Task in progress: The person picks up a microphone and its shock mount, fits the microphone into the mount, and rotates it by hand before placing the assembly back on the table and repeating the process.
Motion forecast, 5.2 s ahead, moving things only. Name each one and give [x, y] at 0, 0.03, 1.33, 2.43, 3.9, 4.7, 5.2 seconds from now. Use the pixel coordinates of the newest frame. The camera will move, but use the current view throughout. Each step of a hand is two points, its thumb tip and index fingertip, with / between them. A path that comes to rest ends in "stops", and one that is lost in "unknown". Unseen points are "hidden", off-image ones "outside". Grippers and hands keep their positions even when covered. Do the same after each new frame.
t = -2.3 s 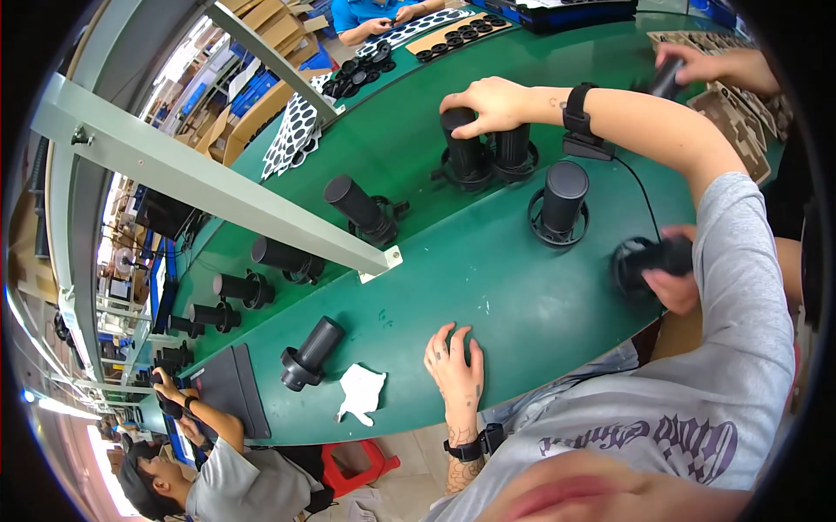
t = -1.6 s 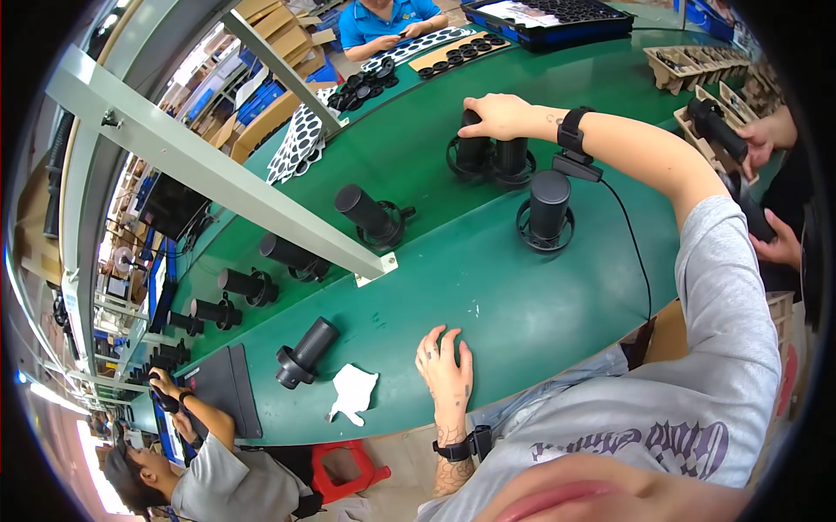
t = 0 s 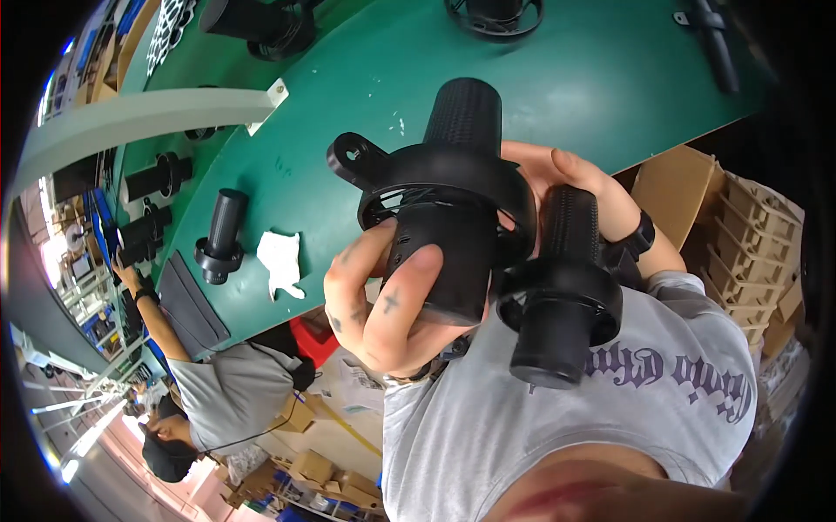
black microphone with shock mount: [451, 202] [455, 205] [509, 209] [544, 246] [559, 200] [331, 206] [374, 191]
black microphone with shock mount: [562, 287] [565, 291] [599, 283] [645, 266] [642, 259] [603, 136] [611, 170]
left hand: [478, 269]/[425, 248] [478, 265]/[437, 248] [506, 303]/[533, 319] [508, 303]/[523, 290] [498, 255]/[495, 207] [378, 259]/[334, 209] [412, 255]/[368, 182]
right hand: [545, 146]/[475, 160] [548, 146]/[475, 157] [586, 116]/[477, 134] [578, 257]/[509, 206] [580, 187]/[535, 132] [562, 51]/[557, 56] [579, 57]/[578, 67]

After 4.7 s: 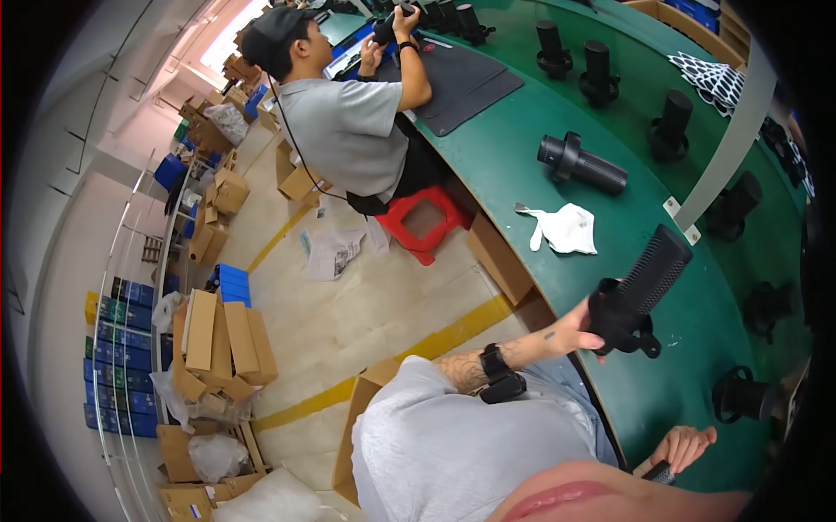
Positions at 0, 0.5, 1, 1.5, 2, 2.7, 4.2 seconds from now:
black microphone with shock mount: [634, 298] [647, 337] [666, 337] [619, 235] [685, 326] [666, 411] [699, 499]
black microphone with shock mount: [658, 474] [648, 484] [668, 440] [649, 368] [650, 439] [647, 465] [676, 515]
left hand: [602, 346]/[620, 289] [613, 377]/[641, 321] [634, 380]/[653, 358] [621, 280]/[626, 271] [643, 352]/[669, 274] [623, 430]/[646, 447] [666, 411]/[718, 353]
right hand: [706, 439]/[706, 437] [708, 451]/[705, 453] [746, 425]/[734, 424] [718, 419]/[714, 381] [714, 385]/[728, 358] [712, 415]/[695, 364] unknown

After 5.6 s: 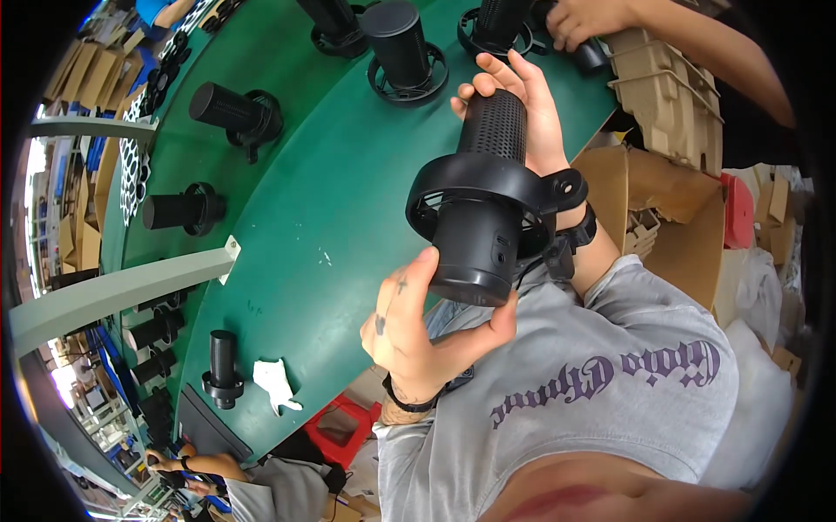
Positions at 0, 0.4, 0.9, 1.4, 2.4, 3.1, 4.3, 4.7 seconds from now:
black microphone with shock mount: [483, 196] [492, 199] [493, 200] [507, 204] [545, 52] [545, 52] hidden hidden
black microphone with shock mount: [334, 23] [334, 23] [334, 23] [334, 23] [334, 23] outside hidden [474, 270]
black microphone with shock mount: [238, 115] [238, 115] [238, 115] [238, 115] [238, 115] [238, 115] hidden [348, 292]
left hand: [502, 286]/[422, 243] [486, 298]/[502, 274] [499, 284]/[548, 301] [549, 302]/[548, 309] [393, 263]/[395, 240] [368, 296]/[362, 283] [375, 324]/[305, 291] [370, 345]/[319, 356]
right hand: [519, 51]/[480, 56] [512, 44]/[469, 53] [491, 59]/[458, 62] [477, 69]/[442, 73] outside outside unknown

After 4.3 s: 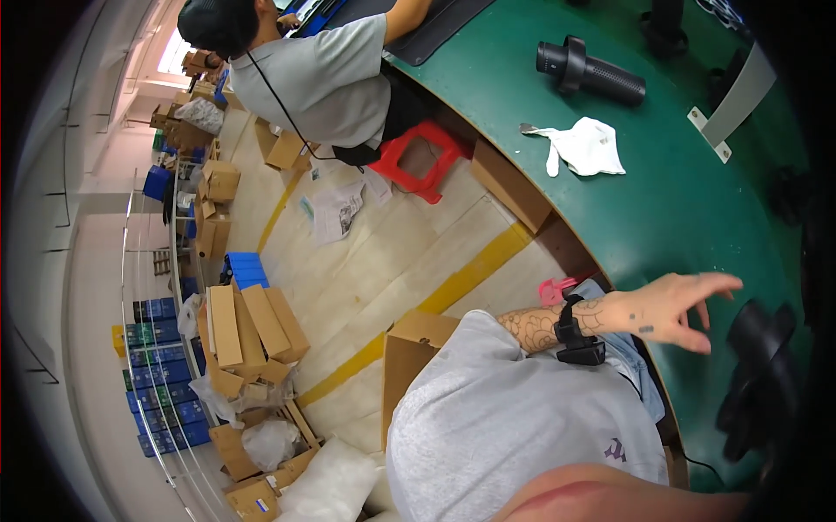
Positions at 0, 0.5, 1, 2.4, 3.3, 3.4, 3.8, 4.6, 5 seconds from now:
black microphone with shock mount: hidden [685, 423] [676, 462] [674, 445] [701, 398] stops
black microphone with shock mount: hidden [727, 347] [723, 361] [692, 366] [771, 311] [772, 315] [786, 324] stops
left hand: [698, 350]/[728, 274] [685, 343]/[719, 320] [679, 367]/[702, 379] [671, 401]/[673, 435] [672, 448]/[719, 401] [670, 458]/[720, 404] [682, 431]/[724, 422] [678, 445]/[671, 457] [675, 451]/[666, 443]

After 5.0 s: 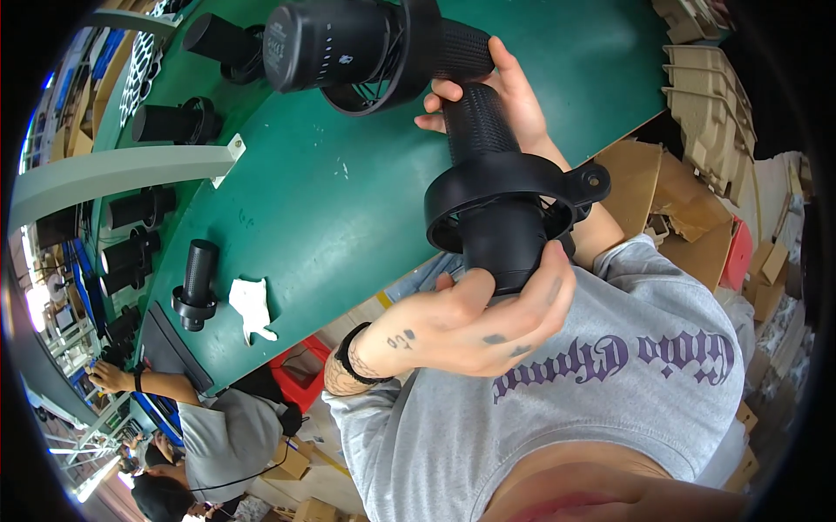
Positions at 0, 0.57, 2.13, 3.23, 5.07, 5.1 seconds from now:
black microphone with shock mount: [494, 193] [633, 71] hidden [619, 35] stops
black microphone with shock mount: [379, 50] outside hidden outside stops
black microphone with shock mount: [319, 9] [319, 9] outside [376, 40] [557, 193] [557, 202]
black microphone with shock mount: [226, 46] [226, 46] [226, 46] [263, 68] [403, 132] [413, 145]
left hand: [525, 289]/[515, 294] [455, 219]/[483, 205] [425, 172]/[432, 162] [380, 168]/[379, 151] [418, 200]/[347, 167] [422, 209]/[357, 176]
right hand: [499, 39]/[428, 54] outside outside [321, 22]/outside [530, 54]/[442, 43] [529, 61]/[442, 54]

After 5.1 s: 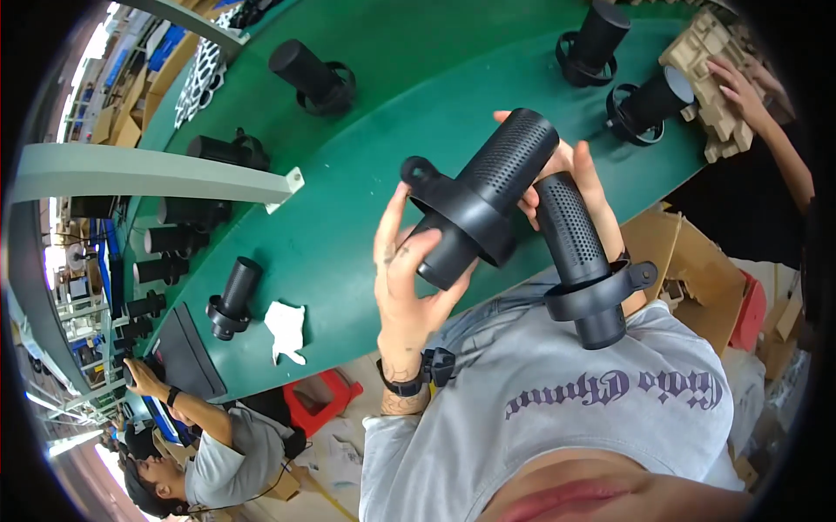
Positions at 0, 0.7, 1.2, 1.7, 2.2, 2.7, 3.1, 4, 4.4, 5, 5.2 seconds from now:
black microphone with shock mount: [585, 261] [589, 277] [593, 281] [574, 263] [522, 223] [528, 222] [528, 228] [533, 243] [563, 186] [624, 105] [627, 104]
black microphone with shock mount: [478, 201] [493, 252] [502, 277] [487, 164] [499, 83] [512, 77] [514, 77] [513, 93] [544, 60] [579, 33] [576, 32]
left hand: [470, 257]/[425, 219] [497, 319]/[523, 330] [509, 342]/[519, 346] [491, 303]/[483, 295] [536, 294]/[476, 238] [503, 299]/[537, 263] [518, 300]/[559, 300] [538, 319]/[550, 325] [512, 307]/[535, 309] [464, 293]/[485, 271] [454, 287]/[475, 265]
right hand: [574, 138]/[502, 122] [548, 165]/[495, 174] [534, 186]/[485, 179] [570, 138]/[516, 124] [562, 115]/[506, 124] [579, 108]/[519, 103] [576, 113]/[517, 103] [565, 131]/[507, 129] [631, 103]/[625, 62] [582, 17]/outside [606, 25]/outside

